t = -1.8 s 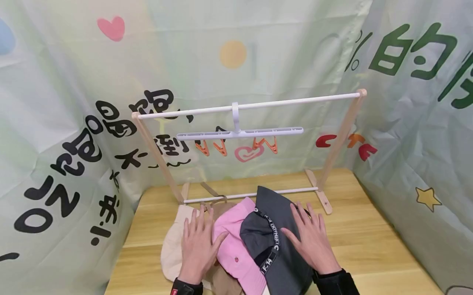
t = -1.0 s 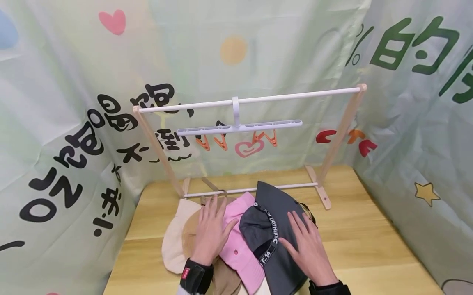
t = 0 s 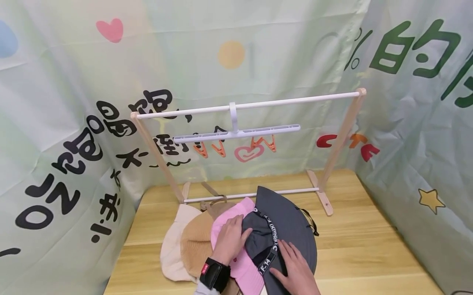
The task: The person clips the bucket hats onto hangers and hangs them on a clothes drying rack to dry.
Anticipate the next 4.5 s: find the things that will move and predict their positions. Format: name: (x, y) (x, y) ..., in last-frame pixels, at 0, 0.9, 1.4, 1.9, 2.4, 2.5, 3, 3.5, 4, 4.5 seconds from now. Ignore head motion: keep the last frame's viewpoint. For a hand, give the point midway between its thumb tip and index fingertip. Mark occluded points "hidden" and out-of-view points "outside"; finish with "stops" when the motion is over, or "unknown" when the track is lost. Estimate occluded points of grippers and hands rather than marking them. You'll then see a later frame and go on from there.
dark gray bucket hat: (275, 238) (275, 238) (276, 238) (277, 238) (278, 237) (278, 236) (280, 232) (283, 226) (284, 221) (285, 216)
left hand: (249, 223) (250, 224) (251, 223) (254, 221) (256, 222) (256, 220) (258, 213) (263, 204) (265, 197) (269, 189)
right hand: (278, 258) (271, 269) (273, 268) (272, 266) (275, 264) (276, 262) (282, 256) (287, 252) (290, 248) (294, 242)

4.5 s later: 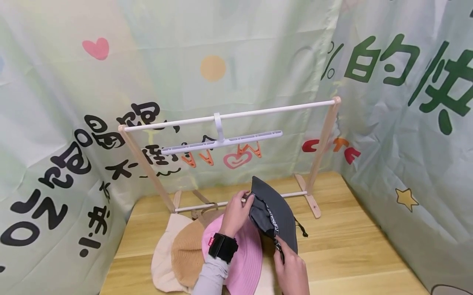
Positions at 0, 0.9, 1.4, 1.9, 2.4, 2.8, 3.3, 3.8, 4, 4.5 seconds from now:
dark gray bucket hat: (272, 220) (276, 212) (278, 210) (279, 206) (280, 204) (283, 203) stops
left hand: (256, 194) (260, 182) (259, 177) (260, 171) (261, 163) (263, 157) (264, 155) (264, 150) stops
right hand: (281, 244) (289, 238) (291, 237) (294, 234) (295, 232) stops

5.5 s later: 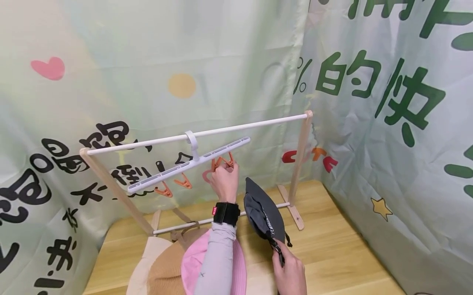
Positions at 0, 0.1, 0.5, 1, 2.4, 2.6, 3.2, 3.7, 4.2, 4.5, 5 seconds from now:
dark gray bucket hat: (265, 215) (264, 215) (265, 216) (267, 217) (264, 210) (262, 206) (264, 199) (260, 190) (257, 189) stops
lavender hanger with orange clips: (196, 161) (195, 162) (196, 159) (194, 162) (188, 162) (188, 162) (186, 162) (183, 162) (184, 159) stops
left hand: (238, 166) (239, 167) (240, 162) (234, 160) (235, 160) (237, 159) (234, 155) (233, 160) stops
right hand: (279, 247) (279, 247) (280, 249) (282, 249) (280, 243) (279, 238) (279, 230) (275, 217) (271, 217) (269, 217) (266, 220)

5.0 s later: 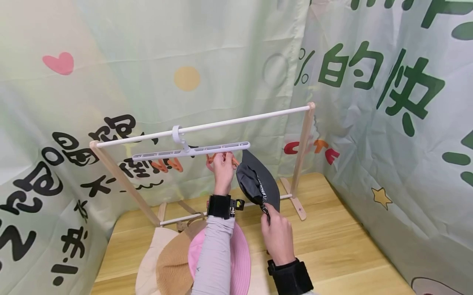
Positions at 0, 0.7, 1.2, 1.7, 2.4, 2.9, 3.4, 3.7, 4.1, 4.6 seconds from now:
dark gray bucket hat: (259, 182) (256, 182) (252, 185) (252, 184) (250, 189) (251, 199) (254, 210) (248, 215) (247, 212) (246, 208)
left hand: (236, 154) (235, 155) (234, 149) (236, 151) (234, 161) (228, 168) (225, 178) (225, 185) (229, 191) (221, 200)
right hand: (269, 210) (267, 206) (263, 205) (264, 203) (265, 207) (266, 210) (270, 213) (270, 216) (270, 216) (258, 221)

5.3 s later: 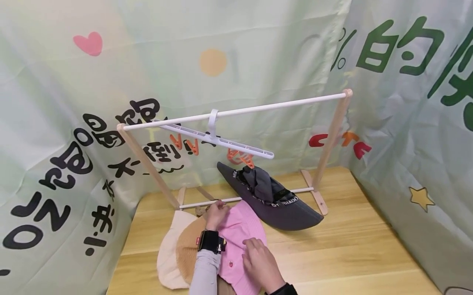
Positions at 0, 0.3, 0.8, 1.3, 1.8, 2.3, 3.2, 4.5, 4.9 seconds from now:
left hand: (231, 207) (230, 215) (226, 218) (226, 218) (225, 217) (224, 225) (224, 228) (220, 176) (226, 159)
right hand: (247, 251) (235, 265) (229, 277) (220, 283) (223, 286) outside (226, 269) (242, 228) (243, 223)

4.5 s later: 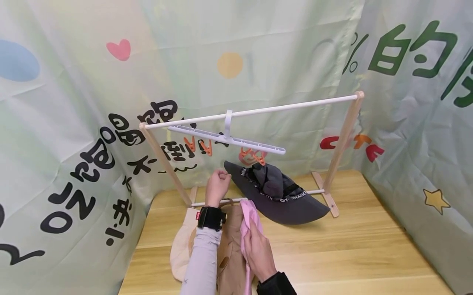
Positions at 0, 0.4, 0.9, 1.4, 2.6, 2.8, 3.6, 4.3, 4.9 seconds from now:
pink bucket hat: (248, 232) (247, 228) (251, 226) (252, 230) (246, 215) (245, 212) (243, 202) (242, 201) (246, 199)
left hand: (232, 175) (238, 158) (248, 152) (252, 153) (258, 160) (257, 160) (255, 160) (256, 160) (251, 156)
right hand: (252, 225) (254, 219) (257, 216) (259, 217) (253, 194) (255, 191) (257, 177) stops

